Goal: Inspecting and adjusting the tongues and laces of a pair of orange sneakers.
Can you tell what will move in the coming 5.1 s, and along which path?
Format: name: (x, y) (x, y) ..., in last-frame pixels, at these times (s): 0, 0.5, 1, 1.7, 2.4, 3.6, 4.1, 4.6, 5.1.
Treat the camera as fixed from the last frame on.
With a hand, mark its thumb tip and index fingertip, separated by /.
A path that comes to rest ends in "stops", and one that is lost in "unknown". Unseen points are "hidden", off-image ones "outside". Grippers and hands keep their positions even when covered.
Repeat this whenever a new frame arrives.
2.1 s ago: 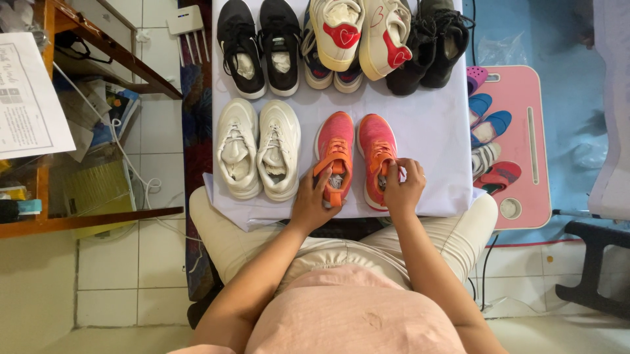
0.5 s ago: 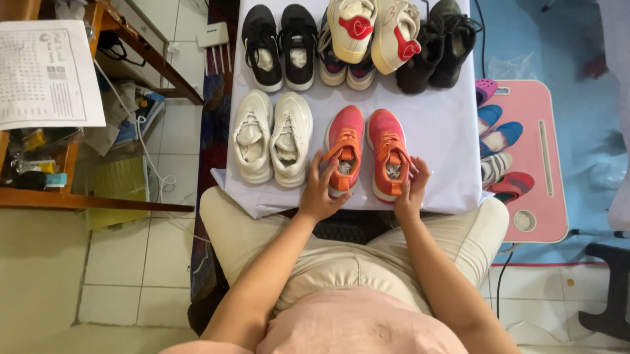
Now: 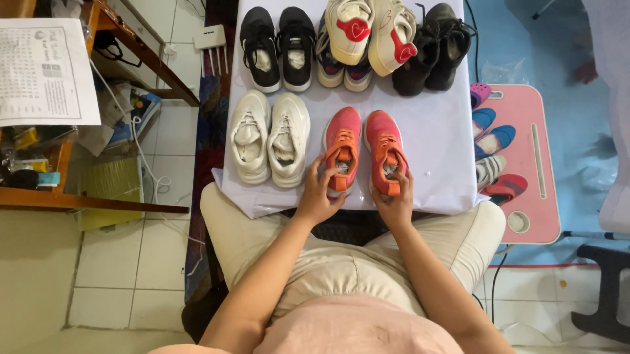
pink and orange sneaker: (343, 148) (343, 148) (343, 148) (350, 145) (348, 142) (344, 145) (357, 139) (357, 140) (354, 134)
pink and orange sneaker: (385, 151) (388, 146) (416, 140) (407, 141) (405, 138) (402, 128) stops
left hand: (345, 195)/(340, 169) (349, 190)/(340, 154) (357, 205)/(343, 164) (342, 171)/(335, 143) (340, 166)/(333, 141) (338, 165)/(326, 146) (352, 171)/(337, 138) (366, 188)/(363, 160) (361, 165)/(361, 152)
right hand: (374, 188)/(392, 177) (377, 186)/(396, 175) (389, 184)/(416, 181) (384, 182)/(406, 172) (384, 178)/(405, 167) (388, 184)/(413, 180) (364, 181)/(375, 153) (361, 187)/(372, 155) (361, 181)/(369, 150)

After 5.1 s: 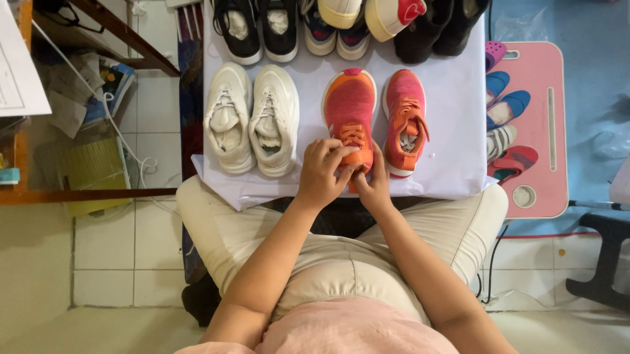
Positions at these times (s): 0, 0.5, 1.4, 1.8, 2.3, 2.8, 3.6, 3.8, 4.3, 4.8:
pink and orange sneaker: (350, 126) (354, 121) (367, 121) (370, 129) (361, 132) (357, 133) (361, 131) (360, 129) (365, 127) (367, 125)
left hand: (359, 162)/(359, 147) (346, 157)/(346, 141) (351, 152)/(351, 141) (356, 167)/(358, 152) (348, 170)/(331, 135) (358, 182)/(338, 148) (353, 179)/(333, 132) (348, 165)/(338, 138) (350, 161)/(352, 148) (353, 162)/(357, 141)

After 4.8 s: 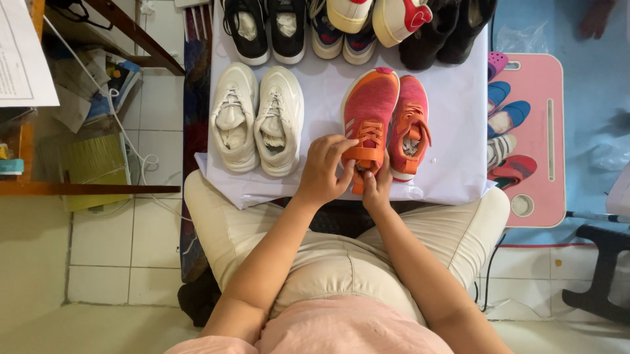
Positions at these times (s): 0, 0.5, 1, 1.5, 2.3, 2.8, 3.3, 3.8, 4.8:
pink and orange sneaker: (370, 125) (362, 122) (346, 121) (343, 128) (340, 149) (349, 108) (355, 93) stops
pink and orange sneaker: (411, 125) (411, 125) (411, 125) (411, 125) (400, 142) (393, 108) (388, 95) (401, 105) (401, 103)
left hand: (355, 160)/(360, 140) (356, 180)/(356, 166) (370, 231)/(359, 230) (359, 185)/(354, 159) (348, 200)/(345, 187) (383, 146)/(359, 105) (407, 130)/(382, 70) (393, 134)/(401, 103) (397, 123)/(399, 116)
right hand: (367, 174)/(381, 143) (366, 170)/(378, 141) (360, 146)/(362, 137) (391, 180)/(415, 154) (388, 191)/(403, 176) (388, 161)/(399, 147) (385, 153)/(391, 139) (385, 160)/(394, 147) (383, 149)/(396, 139)

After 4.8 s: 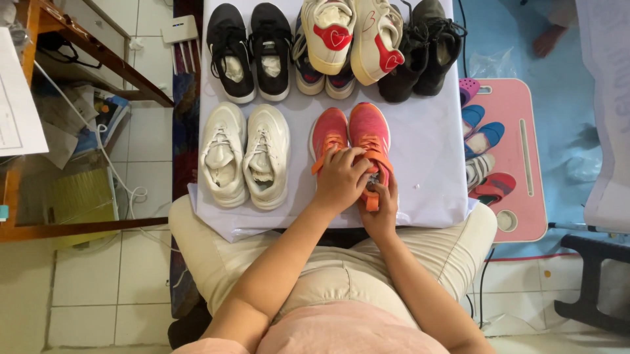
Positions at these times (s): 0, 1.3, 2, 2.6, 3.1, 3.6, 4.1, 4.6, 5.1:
right hand: (358, 195)/(370, 186) (364, 197)/(372, 182) (359, 199)/(374, 190) (357, 194)/(371, 184) (358, 192)/(374, 183) (362, 191)/(376, 184) (365, 194)/(377, 183) (367, 192)/(378, 183) (365, 188)/(381, 175)

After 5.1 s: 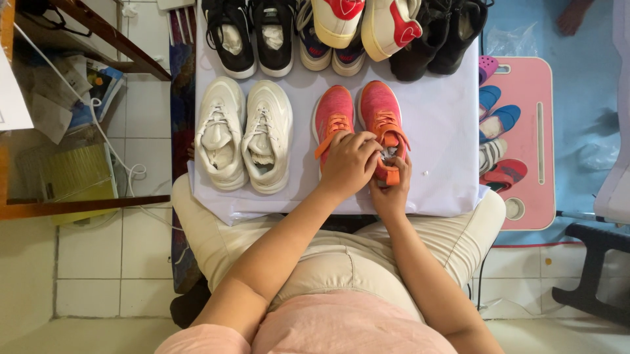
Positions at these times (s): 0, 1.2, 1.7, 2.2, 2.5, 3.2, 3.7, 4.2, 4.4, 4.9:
pink and orange sneaker: (383, 131) (384, 130) (383, 130) (385, 133) (397, 135) stops
left hand: (379, 152)/(378, 150) (380, 153)/(378, 150) (379, 153)/(378, 150) (346, 152)/(361, 132) (341, 154)/(342, 121) (348, 154)/(345, 125) (341, 151)/(345, 125) (343, 150)/(345, 124) stops
right hand: (370, 174)/(388, 161) (370, 175)/(388, 161) (371, 175)/(388, 161) (372, 177)/(389, 165) (379, 173)/(399, 162) (349, 169)/(351, 154) (358, 157)/(355, 143) (353, 159)/(357, 140) stops

